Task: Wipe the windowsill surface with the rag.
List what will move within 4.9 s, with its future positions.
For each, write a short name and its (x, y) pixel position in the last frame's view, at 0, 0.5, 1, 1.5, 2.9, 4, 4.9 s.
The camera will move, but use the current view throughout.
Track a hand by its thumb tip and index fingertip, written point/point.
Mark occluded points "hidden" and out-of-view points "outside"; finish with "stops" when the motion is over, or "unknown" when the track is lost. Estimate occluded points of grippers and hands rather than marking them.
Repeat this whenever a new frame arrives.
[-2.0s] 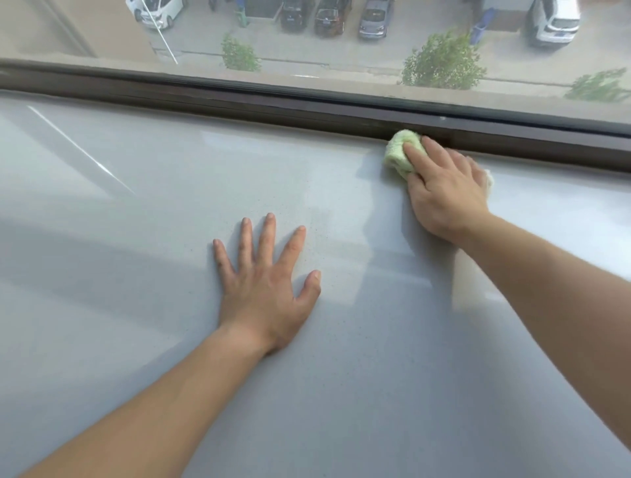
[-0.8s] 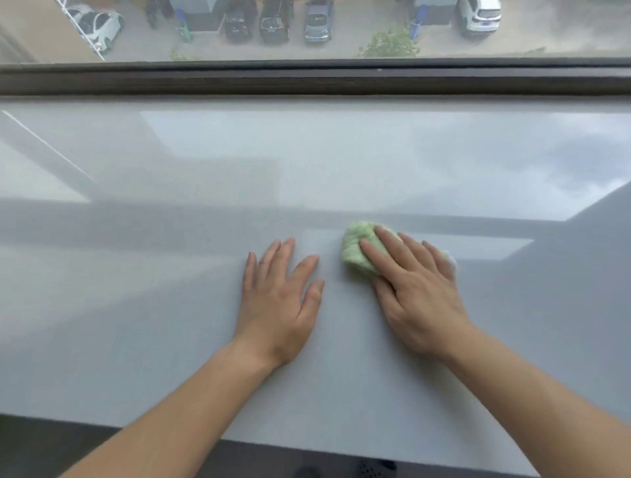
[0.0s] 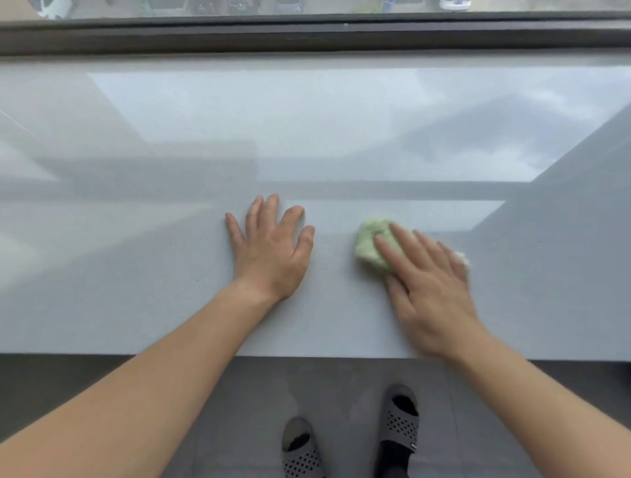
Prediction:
light green rag: (385, 247) (397, 196) (371, 129) (364, 104) (413, 130) (515, 257) (501, 135)
left hand: (305, 228)/(300, 211) (332, 202)/(324, 184) (335, 162)/(326, 144) (350, 154)/(335, 127) (356, 151)/(346, 141) (408, 240)/(395, 204) (442, 164)/(430, 141)
right hand: (390, 280)/(377, 239) (403, 224)/(392, 189) (376, 148)/(363, 123) (372, 124)/(354, 107) (416, 155)/(404, 127) (523, 291)/(506, 250) (508, 154)/(493, 128)

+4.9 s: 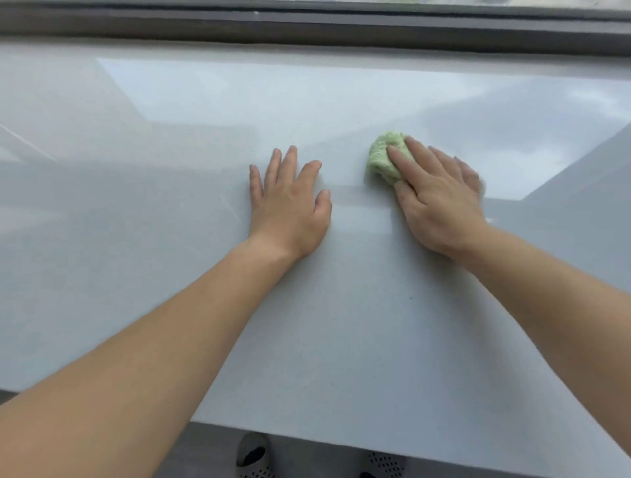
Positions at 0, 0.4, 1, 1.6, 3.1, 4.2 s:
light green rag: (396, 160) (396, 104) (359, 77) (423, 83) (480, 271) (532, 253)
left hand: (320, 189)/(316, 160) (330, 183)/(320, 155) (365, 158)/(344, 125) (365, 159)/(345, 126) (401, 278)/(384, 228) (459, 213)/(445, 179)
right hand: (400, 184)/(391, 150) (396, 128)/(388, 98) (363, 97)/(349, 74) (425, 106)/(412, 80) (481, 312)/(469, 259) (550, 284)/(521, 243)

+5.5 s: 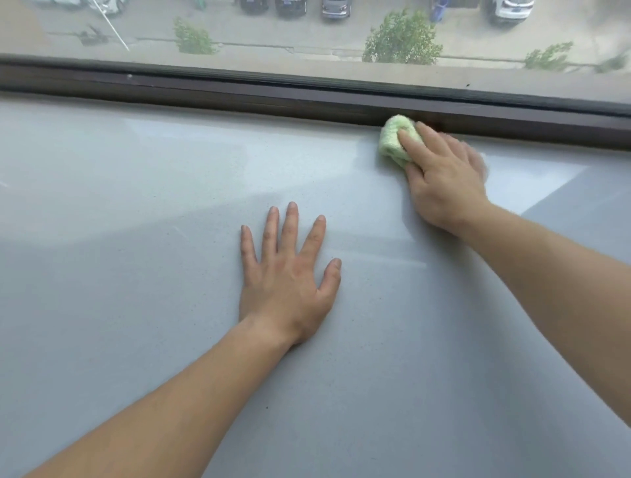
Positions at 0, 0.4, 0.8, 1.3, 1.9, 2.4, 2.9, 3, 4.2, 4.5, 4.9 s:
light green rag: (406, 142) (434, 162) (422, 223) (410, 378) outside outside outside (553, 403) (548, 162) (615, 163) outside
left hand: (334, 259)/(318, 212) (334, 259)/(318, 213) (333, 259)/(318, 214) (342, 295)/(331, 255) (372, 427)/(359, 349) (381, 418)/(364, 351) (445, 419)/(429, 353) (446, 406)/(428, 354) (502, 301)/(469, 245) stops
right hand: (408, 162)/(401, 133) (430, 189)/(424, 157) (423, 254)/(415, 215) (424, 423)/(397, 370) outside/(483, 467) outside outside/(513, 477) (572, 447)/(541, 384) (555, 181)/(540, 149) (620, 187)/(605, 153) outside/(629, 171)

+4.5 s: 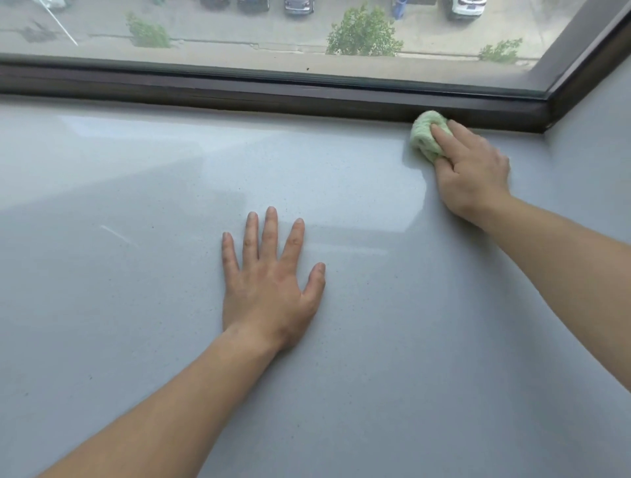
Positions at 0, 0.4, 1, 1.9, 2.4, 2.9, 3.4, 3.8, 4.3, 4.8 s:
light green rag: (435, 137) (447, 153) (405, 306) outside (524, 239) (474, 156) (539, 200) outside outside outside
left hand: (317, 263)/(296, 215) (318, 263)/(297, 216) (322, 279)/(317, 247) (389, 380)/(382, 333) (402, 295)/(390, 248) (403, 291)/(391, 238) (403, 292)/(389, 240) (368, 381)/(366, 332) outside outside
right hand: (438, 158)/(430, 128) (453, 172)/(447, 144) (413, 347)/(398, 298) outside (525, 265)/(520, 225) (475, 177)/(472, 147) (532, 231)/(550, 193) outside outside outside

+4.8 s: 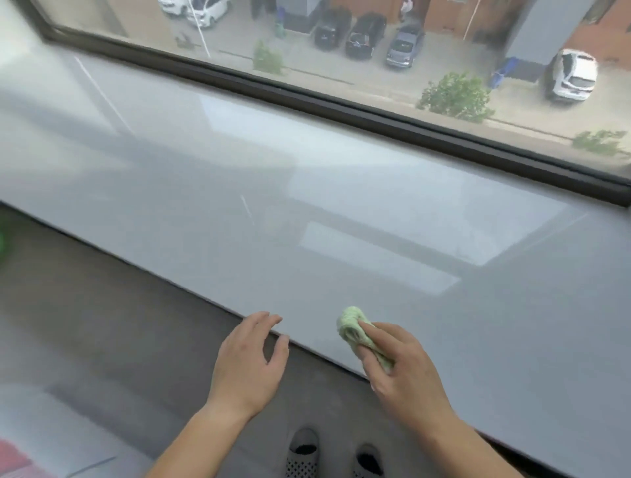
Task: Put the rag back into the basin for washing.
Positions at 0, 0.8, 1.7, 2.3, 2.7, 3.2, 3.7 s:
light green rag: (359, 335) outside outside outside outside outside outside
left hand: (284, 335)/(281, 317) outside outside outside outside outside outside
right hand: (360, 350)/(353, 325) outside outside outside outside outside outside

